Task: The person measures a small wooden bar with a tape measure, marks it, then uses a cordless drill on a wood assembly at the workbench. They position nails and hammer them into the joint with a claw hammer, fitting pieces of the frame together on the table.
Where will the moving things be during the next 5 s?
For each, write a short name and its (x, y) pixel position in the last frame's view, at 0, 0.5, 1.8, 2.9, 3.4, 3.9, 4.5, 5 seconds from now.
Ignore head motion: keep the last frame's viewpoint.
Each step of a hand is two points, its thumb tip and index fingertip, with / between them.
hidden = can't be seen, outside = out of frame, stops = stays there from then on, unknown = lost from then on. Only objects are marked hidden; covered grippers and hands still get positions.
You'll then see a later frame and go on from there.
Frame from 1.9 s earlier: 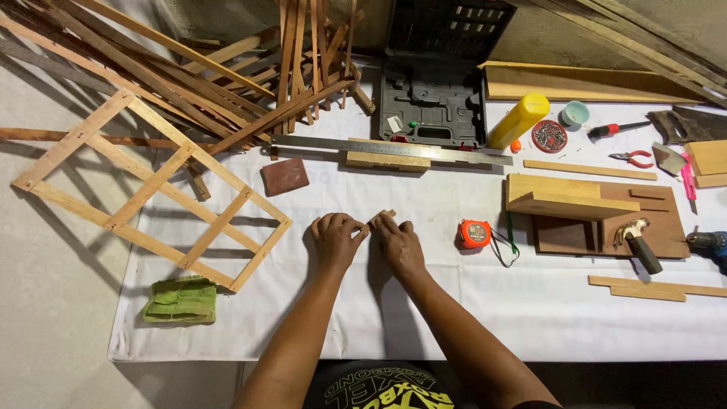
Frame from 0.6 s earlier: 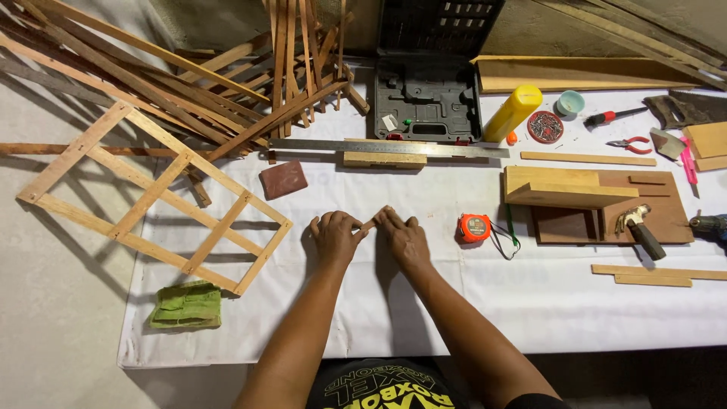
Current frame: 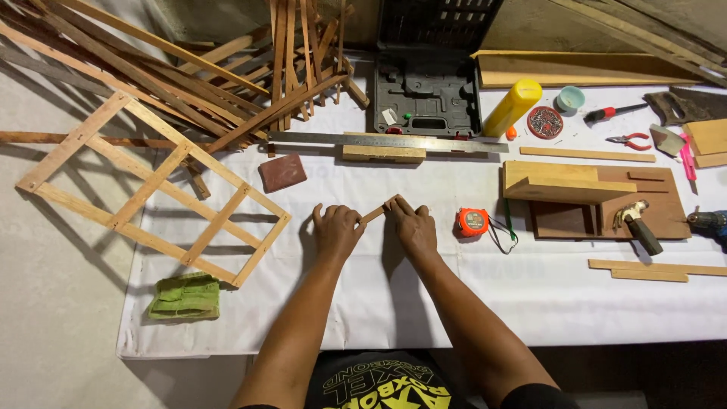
small brown wooden bar: (377, 211) (372, 208) (426, 219) (656, 217) (645, 203) stops
brown sandpaper piece: (394, 202) hidden (408, 226) stops
left hand: (363, 224)/(356, 222) (362, 224)/(357, 220) (407, 222)/(404, 218) (616, 220)/(612, 213) (604, 203)/(595, 204) (597, 196)/(587, 178) (646, 173)/(641, 161) (507, 193)/(503, 185)
right hand: (401, 219)/(389, 201) (377, 231)/(367, 212) (436, 215)/(431, 218) (641, 219)/(639, 210) (628, 204)/(629, 198) (628, 197)/(628, 189) (649, 164)/(646, 160) (513, 200)/(512, 184)

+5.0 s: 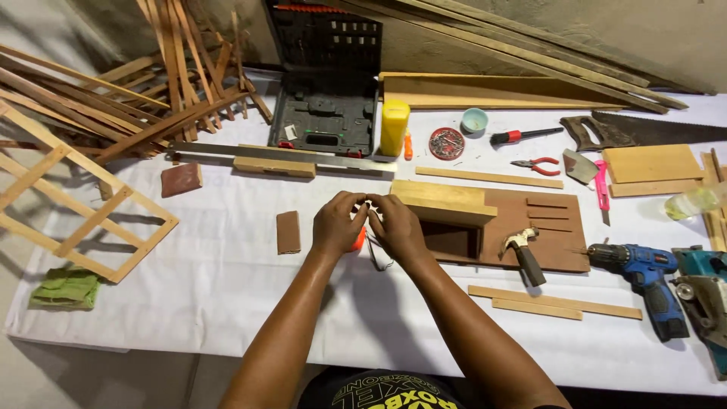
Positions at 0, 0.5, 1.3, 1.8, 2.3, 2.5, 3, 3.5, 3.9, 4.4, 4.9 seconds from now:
orange tape measure: (359, 239) (343, 238) (492, 253) (500, 215) (502, 219) (502, 219) (499, 212) (510, 214) (558, 214) stops
left hand: (366, 206)/(365, 198) (346, 233)/(341, 222) (473, 251)/(467, 253) (425, 208)/(421, 211) (373, 197)/(368, 200) (374, 200)/(368, 201) (373, 200)/(367, 201) (386, 194)/(379, 198) (543, 217)/(530, 222) (508, 209)/(497, 213) (505, 208)/(494, 214)
right hand: (369, 212)/(369, 197) (342, 255)/(348, 222) (484, 257)/(483, 248) (495, 216)/(488, 219) (493, 211)/(490, 218) (492, 211)/(491, 215) (492, 207)/(491, 211) (504, 213)/(497, 213) (541, 217)/(539, 216) (551, 211)/(543, 209) (547, 213)/(540, 210)

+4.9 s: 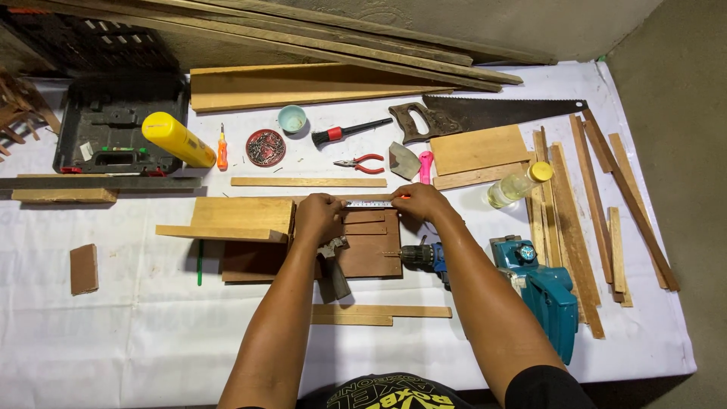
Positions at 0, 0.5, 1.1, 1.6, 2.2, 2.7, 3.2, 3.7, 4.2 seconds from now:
orange tape measure: (403, 199) (356, 207) (205, 327) (203, 318) (166, 322) stops
small brown wooden bar: (359, 239) (359, 239) (359, 239) (359, 239) (359, 239) (365, 225) stops
left hand: (345, 203)/(340, 209) (358, 192)/(358, 190) (218, 302)/(226, 282) (209, 293)/(208, 282) (359, 245)/(356, 201) (352, 231)/(355, 204) (344, 222)/(352, 205) (342, 223)/(350, 206) (344, 227)/(344, 203)
right hand: (393, 204)/(393, 199) (353, 189)/(352, 179) (196, 334)/(192, 301) (204, 314)/(196, 287) (385, 239)/(387, 195) (376, 231)/(374, 205) (379, 224)/(377, 200) (379, 219)/(378, 209) (378, 216)/(379, 209)

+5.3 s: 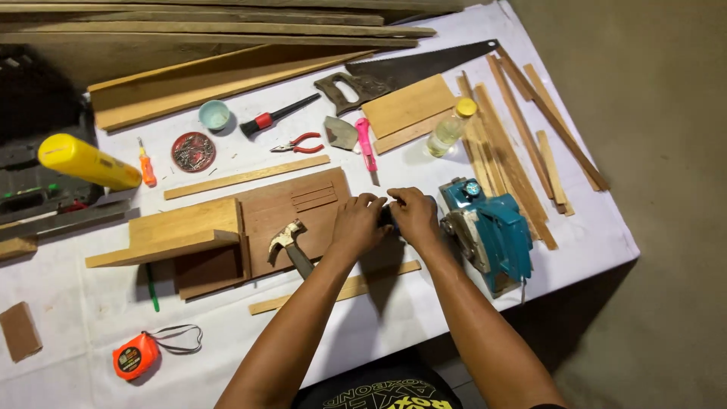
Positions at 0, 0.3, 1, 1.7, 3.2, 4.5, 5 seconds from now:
blue cordless drill: (389, 215) (412, 215) (374, 162) (345, 151) (358, 135) (349, 138) (346, 139)
small brown wooden bar: (317, 204) (317, 204) (317, 204) hidden (339, 197) stops
small brown wooden bar: (312, 191) (312, 191) (312, 191) hidden (338, 184) stops
small brown wooden bar: (315, 198) (315, 198) (315, 198) hidden (339, 191) stops
left hand: (383, 226)/(383, 199) (393, 234)/(396, 198) (364, 187)/(350, 156) (339, 181)/(320, 147) (330, 203)/(329, 184) (322, 197)/(331, 183) (324, 198)/(331, 184)
right hand: (394, 202)/(391, 190) (408, 233)/(417, 218) (380, 189)/(409, 157) (355, 184)/(359, 166) (372, 144)/(378, 125) (371, 149)/(371, 128) (372, 141)/(367, 129)

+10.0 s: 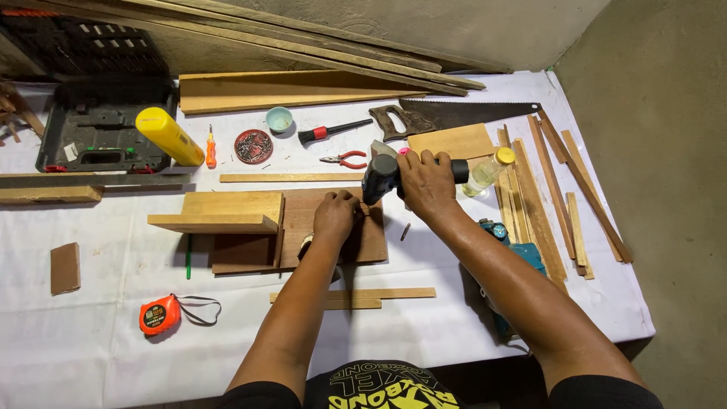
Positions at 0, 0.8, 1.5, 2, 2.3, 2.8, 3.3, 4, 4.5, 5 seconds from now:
blue cordless drill: (385, 173) (388, 176) (387, 176) (382, 177) (381, 178) (382, 180) (395, 160) (363, 167) (358, 169) (354, 171)
left hand: (356, 213)/(355, 205) (357, 214)/(356, 205) (356, 213)/(356, 204) (358, 214)/(357, 205) (358, 214)/(357, 204) (357, 214)/(357, 204) (356, 214)/(353, 209) (327, 205)/(326, 197) (333, 210)/(331, 202) (333, 210)/(332, 201)
right hand: (407, 180)/(404, 164) (408, 184)/(408, 165) (408, 185)/(406, 167) (403, 180)/(400, 168) (401, 183)/(399, 169) (403, 185)/(399, 171) (406, 171)/(415, 151) (374, 180)/(380, 157) (374, 181)/(375, 154) (372, 177)/(371, 156)

